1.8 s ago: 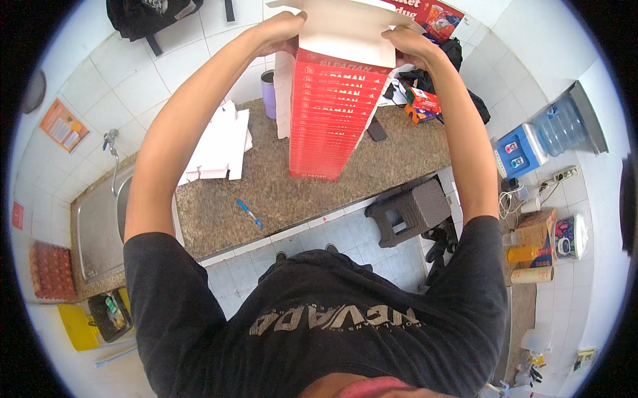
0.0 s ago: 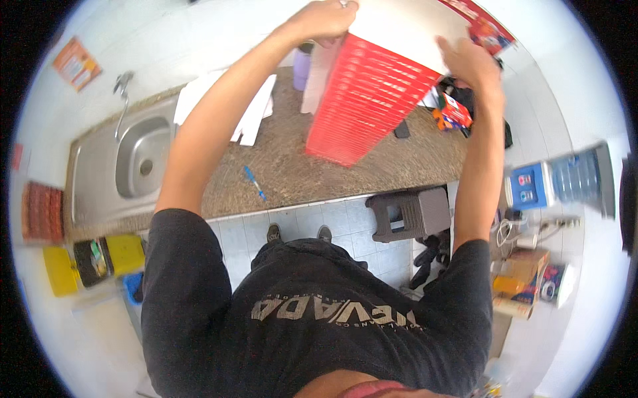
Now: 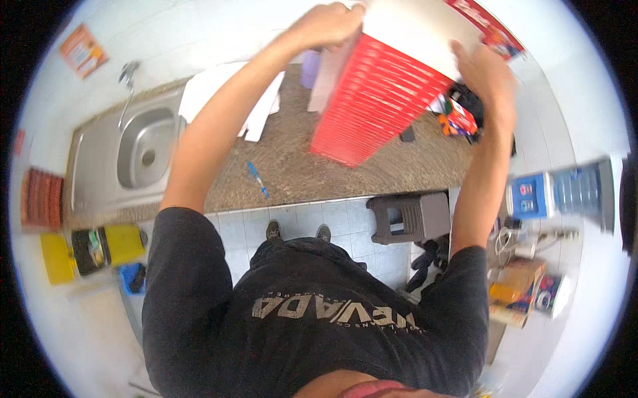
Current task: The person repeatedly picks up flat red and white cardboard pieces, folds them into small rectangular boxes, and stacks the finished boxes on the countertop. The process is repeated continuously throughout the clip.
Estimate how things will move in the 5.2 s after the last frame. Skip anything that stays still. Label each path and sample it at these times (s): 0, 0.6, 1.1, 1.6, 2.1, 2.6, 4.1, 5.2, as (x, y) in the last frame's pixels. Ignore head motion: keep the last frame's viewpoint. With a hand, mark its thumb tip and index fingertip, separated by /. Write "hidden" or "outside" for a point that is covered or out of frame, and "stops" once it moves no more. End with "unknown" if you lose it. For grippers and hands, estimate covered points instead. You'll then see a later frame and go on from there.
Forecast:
red and white cardboard box: hidden (227, 98) (227, 92) (243, 257) (295, 286) (295, 267) (311, 228) (274, 213)
left hand: (349, 16)/(338, 27) (249, 232)/(261, 238) (227, 207)/(230, 205) (262, 274)/(255, 255) (289, 283)/(288, 278) (303, 271)/(299, 262) (311, 232)/(310, 224) (256, 272)/(255, 242)
right hand: (443, 42)/(461, 59) (238, 129)/(246, 116) (252, 64)/(253, 63) (287, 261)/(278, 249) (310, 273)/(307, 271) (323, 260)/(317, 258) (330, 231)/(327, 227) (310, 186)/(292, 189)

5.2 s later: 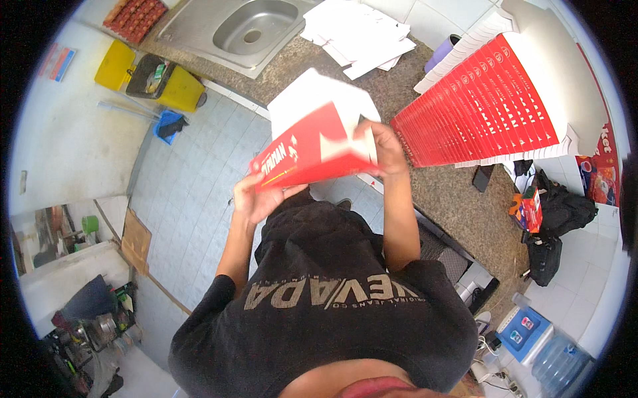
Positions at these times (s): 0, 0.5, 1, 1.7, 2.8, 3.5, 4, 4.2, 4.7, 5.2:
red and white cardboard box: (319, 137) (324, 197) (321, 185) (307, 195) (333, 200) (334, 204) (336, 198) (331, 200) (332, 185) (344, 168)
left hand: (261, 171)/(284, 151) (307, 206)/(305, 199) (306, 193)/(313, 192) (285, 186)/(284, 162) (323, 195)/(318, 199) (327, 195)/(324, 201) (330, 196)/(332, 202) (330, 198)/(328, 200) (319, 190)/(297, 153) (306, 177)/(304, 149)
right hand: (367, 139)/(350, 130) (346, 189)/(347, 198) (330, 196)/(333, 189) (320, 200)/(332, 205) (338, 208)/(350, 217) (340, 216)/(351, 222) (344, 210)/(353, 212) (339, 211)/(350, 214) (343, 200)/(352, 199) (352, 194)/(359, 190)

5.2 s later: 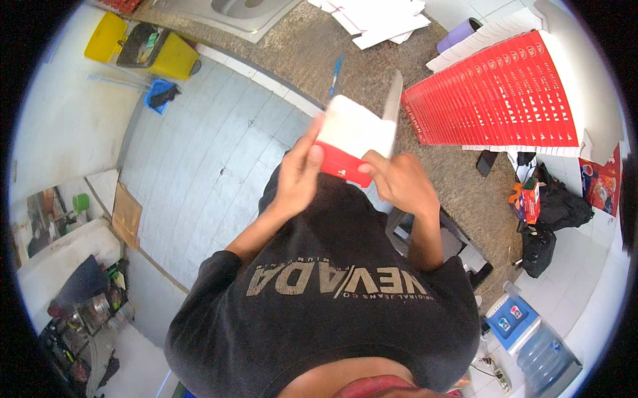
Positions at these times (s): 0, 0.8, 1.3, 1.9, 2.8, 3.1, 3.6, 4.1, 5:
red and white cardboard box: (354, 139) (485, 66) (590, 110) (577, 91) (570, 97) (570, 97) (566, 100) (568, 95) (566, 83)
left hand: (314, 146)/(309, 116) (365, 125)/outside unknown
right hand: (362, 167)/(369, 163) (508, 184)/(514, 144) (620, 178)/(611, 158) (600, 143)/(591, 131) (579, 146)/(572, 153) (571, 142)/(566, 154) (572, 140)/(562, 150) (586, 133)/(570, 147) (541, 103)/(552, 91)

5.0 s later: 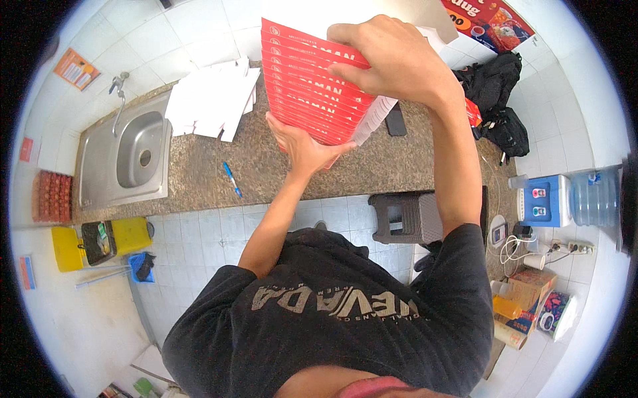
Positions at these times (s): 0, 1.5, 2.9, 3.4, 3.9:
red and white cardboard box: (334, 20) (346, 1) stops
red and white cardboard box: hidden (218, 98) (218, 102) (219, 101) (154, 194)
left hand: (352, 145)/(269, 116) (225, 162)/(219, 158) (223, 122)/(230, 128) (224, 127)/(229, 135) (189, 216)/(178, 191)
right hand: (339, 64)/(338, 40) (225, 130)/(230, 121) (231, 127)/(233, 124) (227, 96)/(232, 97) (203, 217)/(200, 211)

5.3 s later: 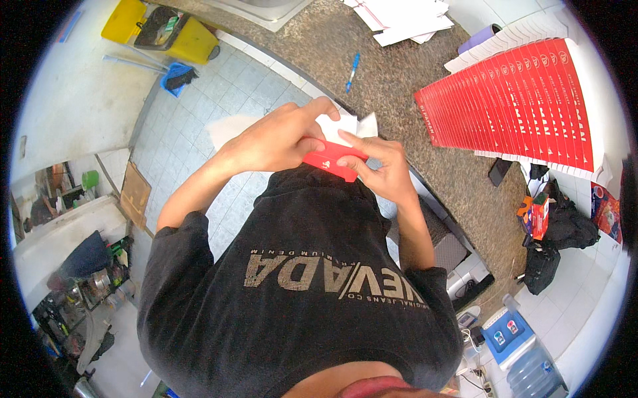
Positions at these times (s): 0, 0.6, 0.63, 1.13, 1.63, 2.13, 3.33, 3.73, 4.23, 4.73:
red and white cardboard box: (324, 144) (324, 140) (324, 140) (335, 125) (348, 147) (356, 139) (361, 103) (328, 72) (322, 91) (317, 111)
left hand: (319, 143)/(332, 120) (307, 133)/(310, 118) (314, 146)/(318, 131) (332, 127)/(330, 117) (345, 134)/(347, 132) (340, 135)/(342, 129) (306, 115)/(325, 111) (289, 106)/(292, 98) (285, 117)/(306, 121) (230, 87)/(241, 75)
right hand: (345, 153)/(344, 141) (347, 146)/(349, 139) (347, 147)/(348, 140) (355, 147)/(356, 141) (358, 155)/(360, 149) (360, 153)/(362, 150) (337, 147)/(332, 143) (304, 152)/(296, 133) (397, 97)/(375, 84) (369, 104)/(360, 112)

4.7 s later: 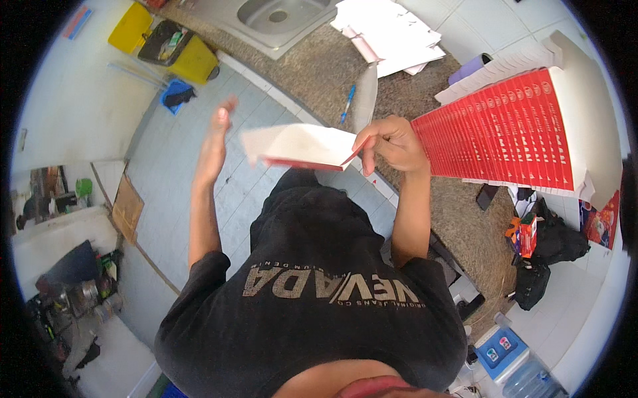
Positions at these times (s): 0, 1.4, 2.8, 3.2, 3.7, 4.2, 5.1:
red and white cardboard box: (314, 144) (323, 171) (346, 164) (347, 147) (388, 120) (588, 140) (584, 126)
left hand: (234, 118)/(242, 104) (260, 159)/(277, 133) (306, 173)/(300, 134) (257, 168)/(303, 84) (345, 128)/(374, 53) unknown
right hand: (363, 139)/(354, 146) (333, 183)/(340, 184) (353, 192)/(364, 189) (398, 188)/(391, 178) (372, 168)/(443, 149) unknown

